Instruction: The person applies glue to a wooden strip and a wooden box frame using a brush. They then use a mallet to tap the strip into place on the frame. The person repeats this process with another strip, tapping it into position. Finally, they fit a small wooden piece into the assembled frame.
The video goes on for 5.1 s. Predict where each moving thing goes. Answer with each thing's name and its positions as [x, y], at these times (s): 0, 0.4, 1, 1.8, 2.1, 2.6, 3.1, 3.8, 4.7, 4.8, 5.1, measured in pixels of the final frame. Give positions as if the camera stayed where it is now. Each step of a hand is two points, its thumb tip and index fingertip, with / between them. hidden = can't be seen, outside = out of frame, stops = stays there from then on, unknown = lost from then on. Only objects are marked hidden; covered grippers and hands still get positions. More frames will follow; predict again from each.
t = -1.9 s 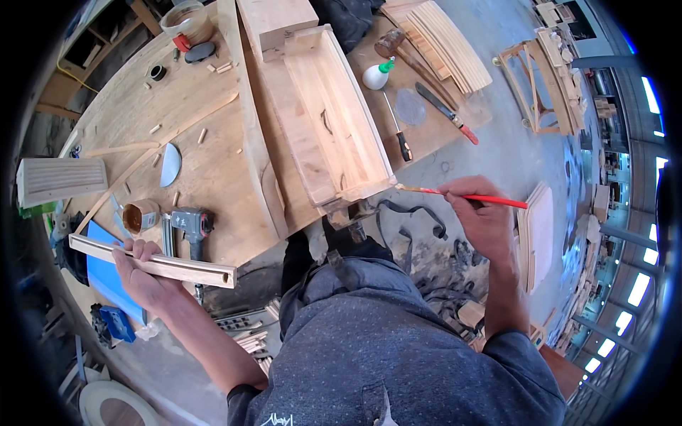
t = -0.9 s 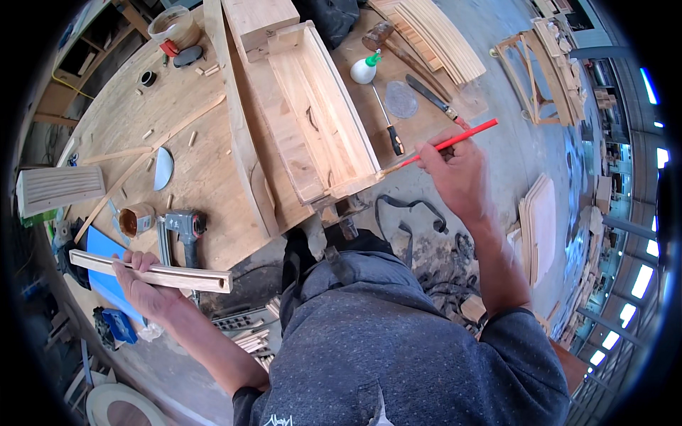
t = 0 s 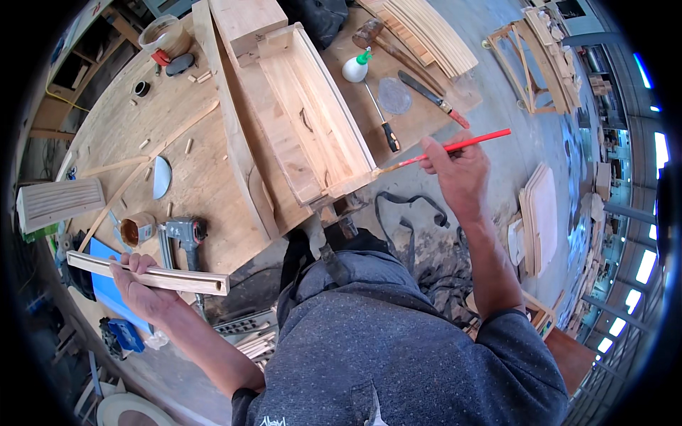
red-handled glue brush: [443, 150] [449, 142] [441, 91] outside outside outside outside outside [129, 225] stops
grooved wooden strip: [147, 277] [147, 279] [151, 286] [158, 298] [157, 296] [156, 298] [157, 300] [157, 309] [129, 295] [130, 285] [231, 200]
left hand: [111, 263]/[115, 253] [113, 268]/[116, 255] [119, 281]/[121, 269] [127, 294]/[131, 287] [126, 291]/[129, 285] [126, 294]/[128, 287] [127, 297]/[130, 290] [135, 311]/[139, 311] [152, 305]/[142, 295] [154, 301]/[140, 290] [211, 211]/[181, 178]
right hand: [426, 141]/[439, 150] [436, 130]/[448, 118] [438, 74]/[441, 83] outside outside outside outside outside [167, 239]/[186, 240] [167, 241]/[187, 247] [193, 188]/[200, 202]

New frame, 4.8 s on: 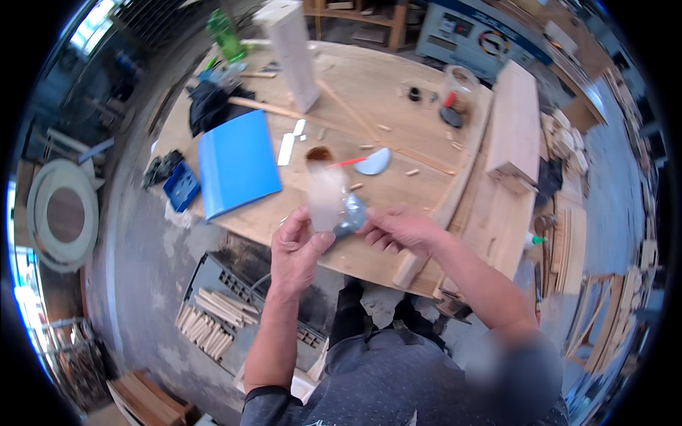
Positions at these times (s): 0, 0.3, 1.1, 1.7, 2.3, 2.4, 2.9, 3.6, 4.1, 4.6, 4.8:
grooved wooden strip: [325, 200] [463, 255] [509, 237] [512, 250] [507, 238] [505, 237] [499, 236] [502, 242] stops
wooden mallet: [546, 247] [546, 247] [546, 247] [546, 247] [539, 239] [536, 239] [533, 239] [555, 230] [548, 200] stops
left hand: [331, 235]/[326, 213] [459, 250]/[471, 217] [512, 207]/[512, 219] [527, 222]/[512, 216] [516, 220]/[507, 234] [512, 218]/[505, 232] [506, 223]/[495, 230] [509, 235]/[503, 229] stops
right hand: [367, 212]/[367, 230] [452, 222]/[441, 232] [515, 245]/[511, 241] [523, 266]/[530, 257] [536, 261]/[542, 248] [533, 261]/[540, 248] [534, 257]/[537, 247] [555, 244]/[556, 233] [553, 217]/[555, 193] stops

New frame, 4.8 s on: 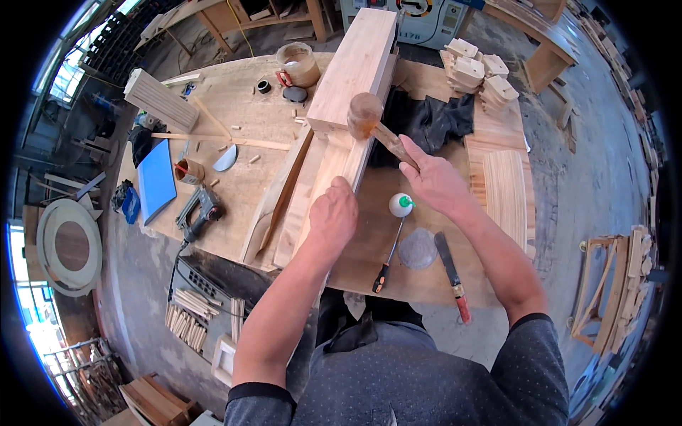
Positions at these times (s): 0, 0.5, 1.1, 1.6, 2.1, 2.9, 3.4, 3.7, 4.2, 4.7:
wooden mallet: [395, 146] [393, 139] [387, 141] [396, 140] [390, 139] [404, 175] [394, 134] [388, 133] [394, 125] [387, 133]
left hand: [345, 198]/[339, 196] [347, 195]/[337, 194] [351, 193]/[338, 192] [357, 167]/[345, 172] [358, 168]/[347, 174] [361, 163]/[351, 166] stops
right hand: [405, 165]/[407, 134] [403, 160]/[403, 130] [397, 158]/[396, 132] [401, 157]/[402, 129] [401, 156]/[400, 129] [402, 182]/[399, 176] [411, 156]/[408, 123] [405, 154]/[400, 122] [409, 149]/[403, 116] [405, 151]/[399, 120]

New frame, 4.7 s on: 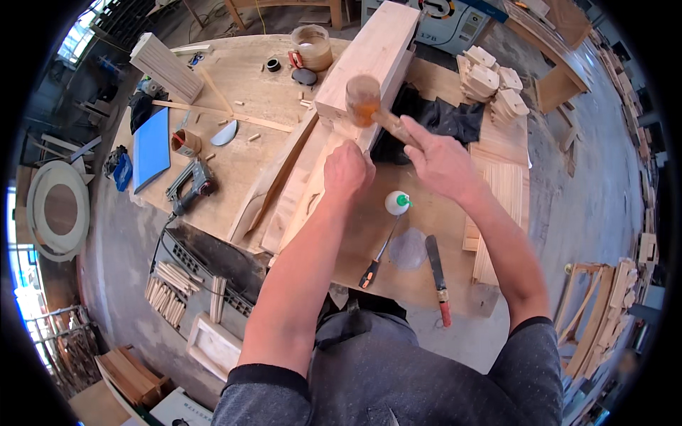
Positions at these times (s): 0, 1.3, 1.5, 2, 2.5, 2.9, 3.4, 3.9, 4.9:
grooved wooden strip: [337, 192] [336, 199] [339, 197] [328, 216] [333, 210] [336, 211] [335, 209] [327, 221] [327, 221]
wooden mallet: [399, 130] [396, 145] [388, 160] [396, 193] [350, 292] [346, 296] [351, 308] [377, 299] [344, 287]
left hand: [365, 156]/[354, 158] [352, 191]/[330, 197] [353, 189]/[332, 193] [355, 203]/[332, 200] [352, 220]/[337, 207] [354, 220]/[342, 206] [351, 219]/[340, 205] [306, 252]/[307, 231] [312, 277]/[301, 266]
right hand: [413, 151]/[411, 118] [406, 170]/[406, 132] [401, 180]/[396, 145] [398, 220]/[404, 191] [356, 314]/[354, 281] [352, 315]/[348, 285] [348, 322]/[345, 291] [366, 317]/[379, 287] [344, 304]/[349, 272]

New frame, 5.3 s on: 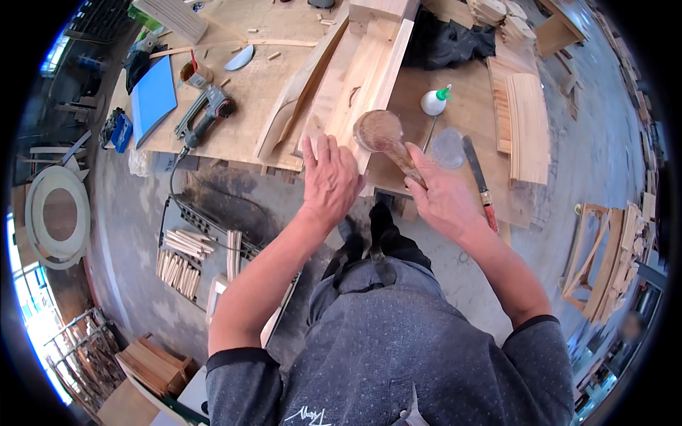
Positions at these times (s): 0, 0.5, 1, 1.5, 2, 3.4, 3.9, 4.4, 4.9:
wooden mallet: [407, 165] [403, 178] [428, 154] [476, 30] [438, 48] [426, 177] [477, 17] [482, 93] [488, 129]
metal clamp with screw handle: [316, 199] [316, 199] [316, 199] hidden hidden hidden hidden hidden [293, 209]
left hand: [360, 175]/[342, 156] [303, 148]/[303, 117] [337, 108]/[331, 96] [386, 134]/[369, 127] [389, 134]/[368, 127] [387, 190]/[335, 142] [389, 138]/[368, 112] [381, 132]/[360, 115] [297, 205]/[293, 197]
right hand: [412, 184]/[412, 144] [410, 201]/[408, 161] [428, 181]/[433, 141] [460, 44]/[474, 19] [434, 55]/[441, 34] [420, 192]/[430, 181] [453, 36]/[463, 31] [474, 100]/[477, 106] [419, 122]/[430, 121]

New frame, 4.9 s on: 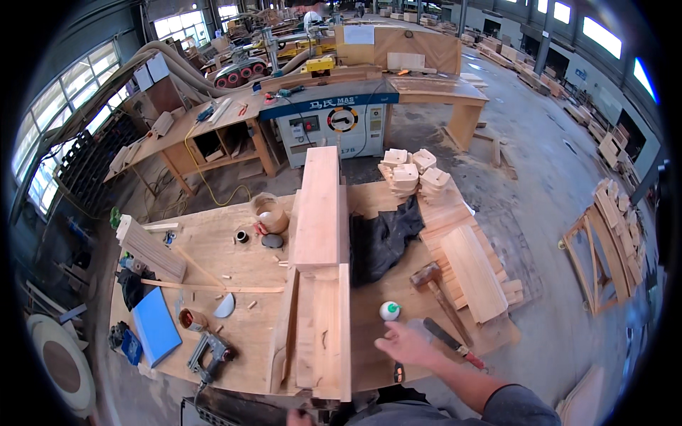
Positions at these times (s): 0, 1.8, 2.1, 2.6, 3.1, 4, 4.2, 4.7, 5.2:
grooved wooden strip: [345, 332] [347, 328] [354, 328] [354, 328] [359, 322] [319, 321] [320, 321] [298, 332] [302, 331]
wooden box frame: [332, 332] [331, 328] [339, 328] [339, 331] [342, 326] [333, 323] [333, 323] [315, 333] [319, 331]
metal clamp with screw handle: [309, 414] [318, 410] [328, 409] [337, 410] stops
left hand: [311, 415]/[306, 409] [333, 409]/[323, 403] [334, 410]/[329, 407] [328, 410]/[336, 409] [326, 409]/[336, 412] [343, 412]/[325, 406] [347, 410]/[328, 408] [346, 411]/[329, 411] [319, 408]/[346, 410]
right hand: [378, 341]/[388, 327] [345, 337]/[360, 321] [349, 335]/[362, 319] [349, 334]/[362, 317] [352, 326]/[365, 312] [342, 331]/[359, 316] [339, 330]/[356, 311] [303, 332]/[324, 306] [299, 338]/[317, 322]

